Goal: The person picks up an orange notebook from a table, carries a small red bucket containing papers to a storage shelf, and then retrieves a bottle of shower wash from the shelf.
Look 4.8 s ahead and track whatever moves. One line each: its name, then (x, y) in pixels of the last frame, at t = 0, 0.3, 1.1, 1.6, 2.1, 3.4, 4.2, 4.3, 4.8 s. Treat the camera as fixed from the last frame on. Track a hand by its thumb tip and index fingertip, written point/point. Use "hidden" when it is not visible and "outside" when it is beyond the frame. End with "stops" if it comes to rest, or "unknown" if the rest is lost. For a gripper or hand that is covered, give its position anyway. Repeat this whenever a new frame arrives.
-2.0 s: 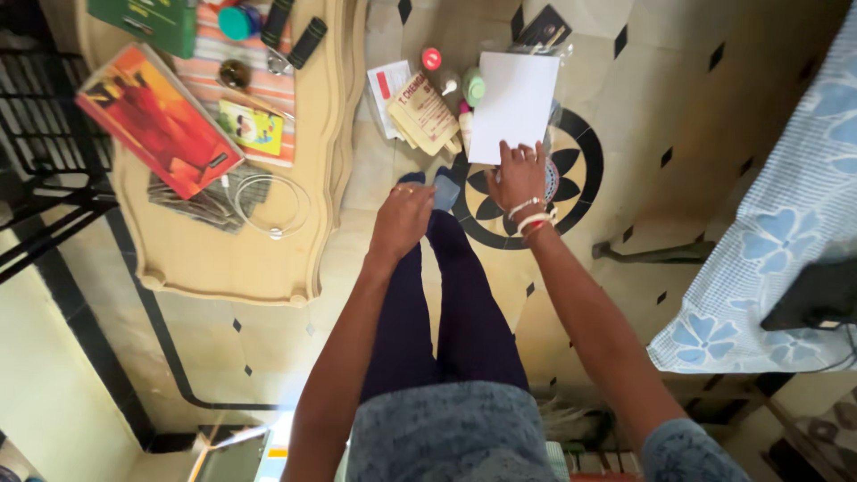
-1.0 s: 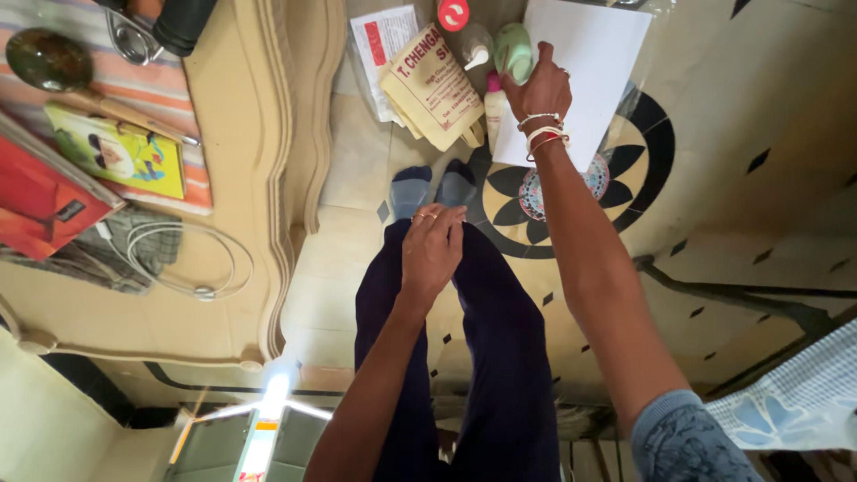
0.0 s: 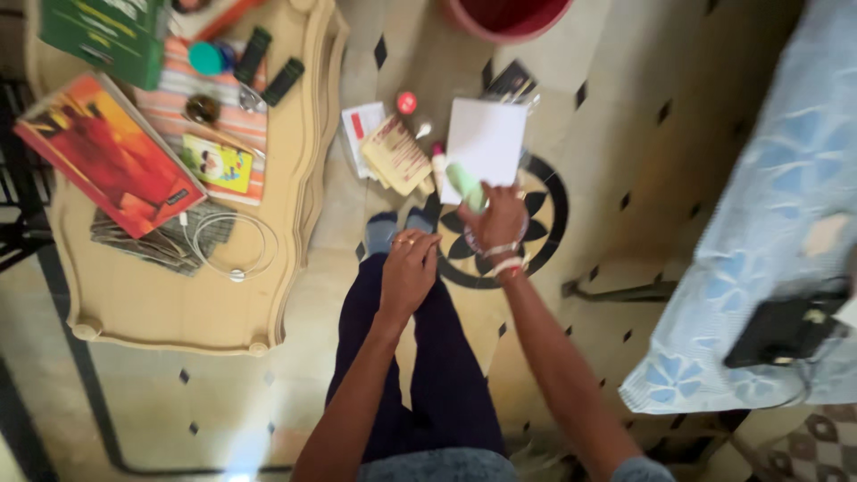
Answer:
pale green plastic bottle: (466, 186) (461, 276) outside outside outside outside outside outside outside
left hand: (433, 247)/(436, 236) (443, 305)/(437, 259) outside outside outside outside outside outside outside
right hand: (460, 206)/(482, 183) (462, 302)/(476, 269) outside/(450, 470) outside outside outside outside outside outside

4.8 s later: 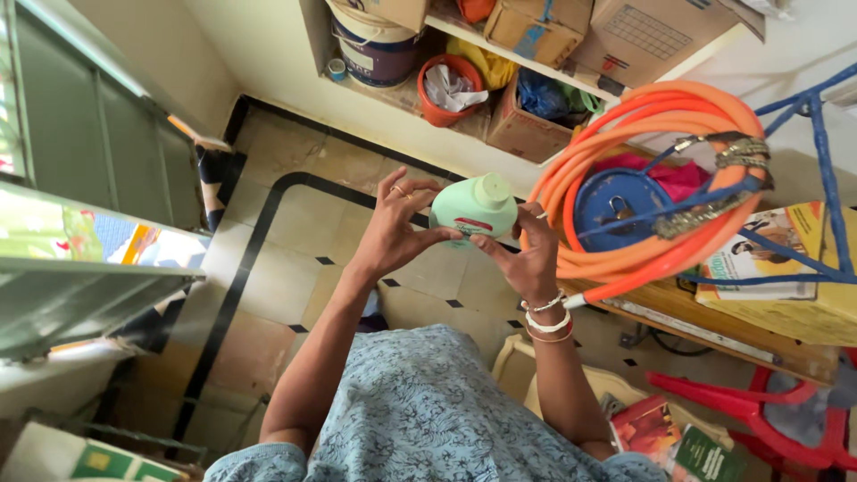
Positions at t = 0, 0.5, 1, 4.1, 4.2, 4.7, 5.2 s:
pale green plastic bottle: (474, 208) (470, 121) outside hidden hidden hidden hidden
left hand: (457, 241)/(448, 199) (450, 151)/(446, 103) (516, 27)/outside outside outside (431, 52)/outside (427, 122)/(414, 66)
right hand: (472, 238)/(491, 215) (467, 149)/(484, 129) (549, 21)/(568, 6) outside outside (441, 46)/outside (433, 158)/(459, 129)

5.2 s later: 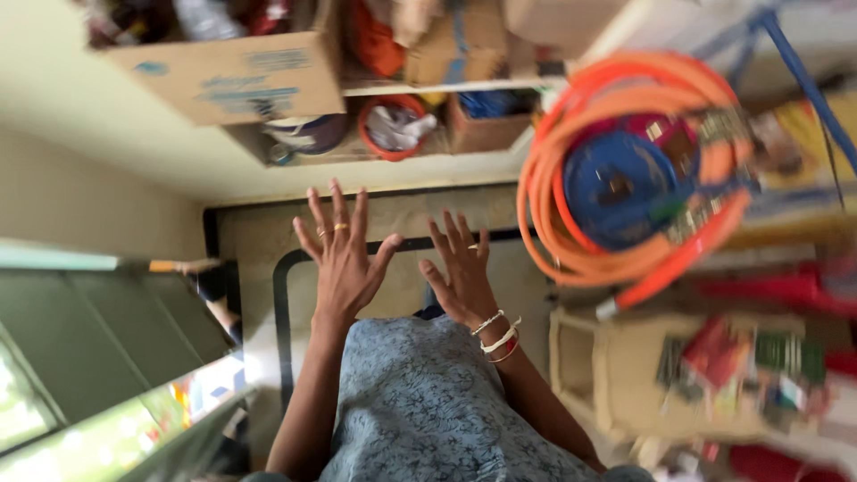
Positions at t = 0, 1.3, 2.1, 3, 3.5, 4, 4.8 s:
left hand: (399, 238)/(361, 189) (527, 481)/(544, 426) outside outside outside outside outside
right hand: (421, 265)/(431, 219) outside outside outside outside outside outside

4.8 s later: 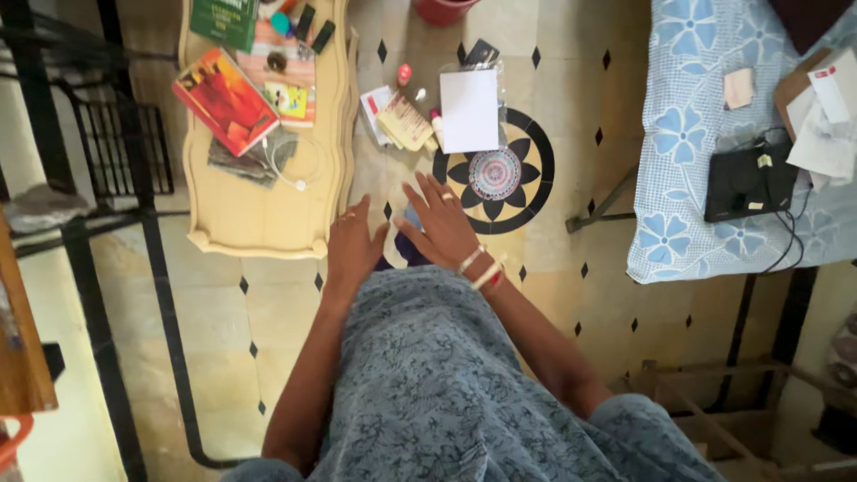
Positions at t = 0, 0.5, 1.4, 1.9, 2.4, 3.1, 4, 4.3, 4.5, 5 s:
coiled white charging cable: (289, 162) (289, 162) (289, 162) (302, 162) (308, 157) (302, 152) (369, 170) (460, 208) (524, 247) (661, 348)
left hand: (386, 226)/(364, 195) (337, 206)/(334, 201) (302, 188)/(294, 192) (301, 184)/(297, 187) (306, 176)/(300, 186) (301, 177)/(297, 177) (374, 184)/(379, 179) (450, 211)/(458, 203) (508, 237)/(514, 228) (627, 319)/(628, 310)
right hand: (398, 224)/(406, 185) (355, 212)/(352, 185) (312, 196)/(312, 181) (341, 198)/(344, 189) (349, 192)/(353, 182) (357, 201)/(362, 191) (391, 186)/(384, 176) (469, 227)/(471, 216) (529, 264)/(537, 246) (645, 351)/(648, 344)

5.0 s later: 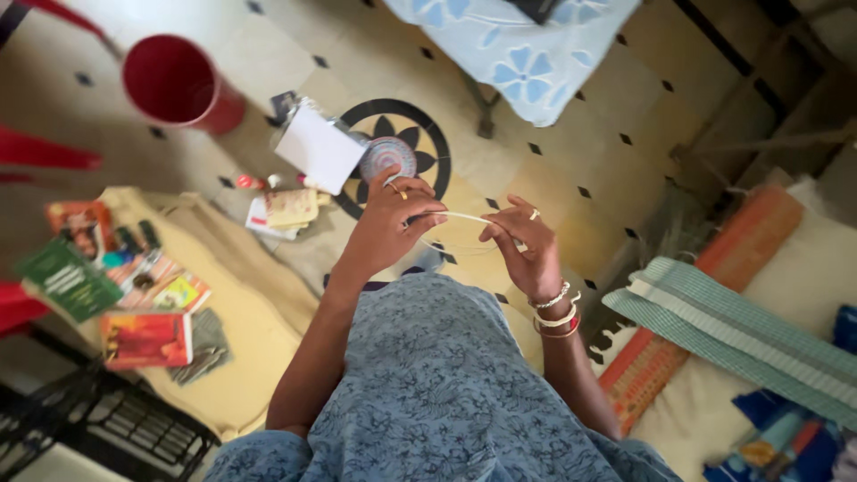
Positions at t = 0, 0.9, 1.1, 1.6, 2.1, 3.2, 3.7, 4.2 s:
coiled white charging cable: (461, 226) (693, 166) (738, 131) (838, 63) outside outside outside outside
left hand: (444, 220)/(441, 211) (673, 154)/(678, 148) (712, 124)/(719, 119) (819, 56)/(821, 56) outside outside outside outside
right hand: (488, 226)/(483, 219) (707, 188)/(712, 183) (748, 157)/(756, 154) (850, 91)/outside outside outside outside outside

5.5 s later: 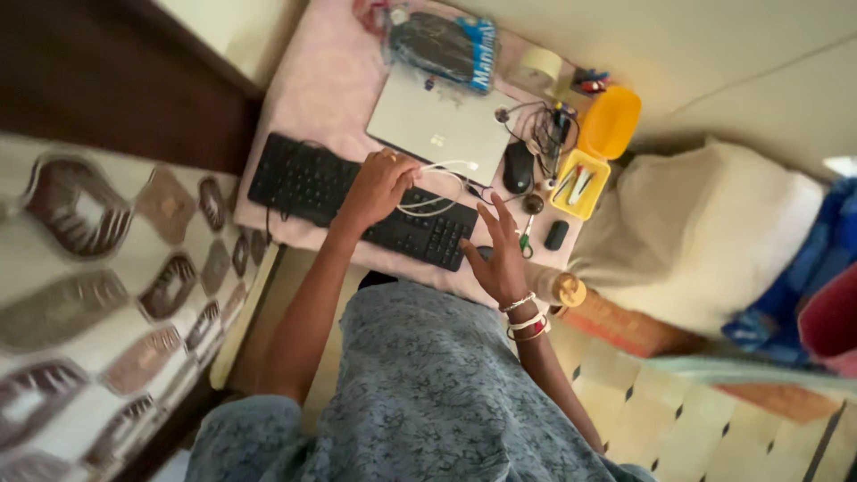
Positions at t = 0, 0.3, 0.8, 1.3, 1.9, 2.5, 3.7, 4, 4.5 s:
coiled white charging cable: (433, 187) (433, 163) (429, 153) (432, 153) (441, 137) (441, 137) (441, 137) (441, 137) hidden
left hand: (413, 174)/(415, 174) (421, 145)/(422, 149) (419, 120)/(418, 118) (417, 119)/(418, 118) (440, 189)/(450, 158) (487, 296)/(500, 257) (553, 437)/(574, 415) (579, 471)/(603, 458) outside
right hand: (462, 245)/(480, 204) (466, 250)/(488, 213) (461, 268)/(493, 238) (459, 280)/(481, 251) (456, 278)/(479, 253) (477, 321)/(506, 297) outside outside outside

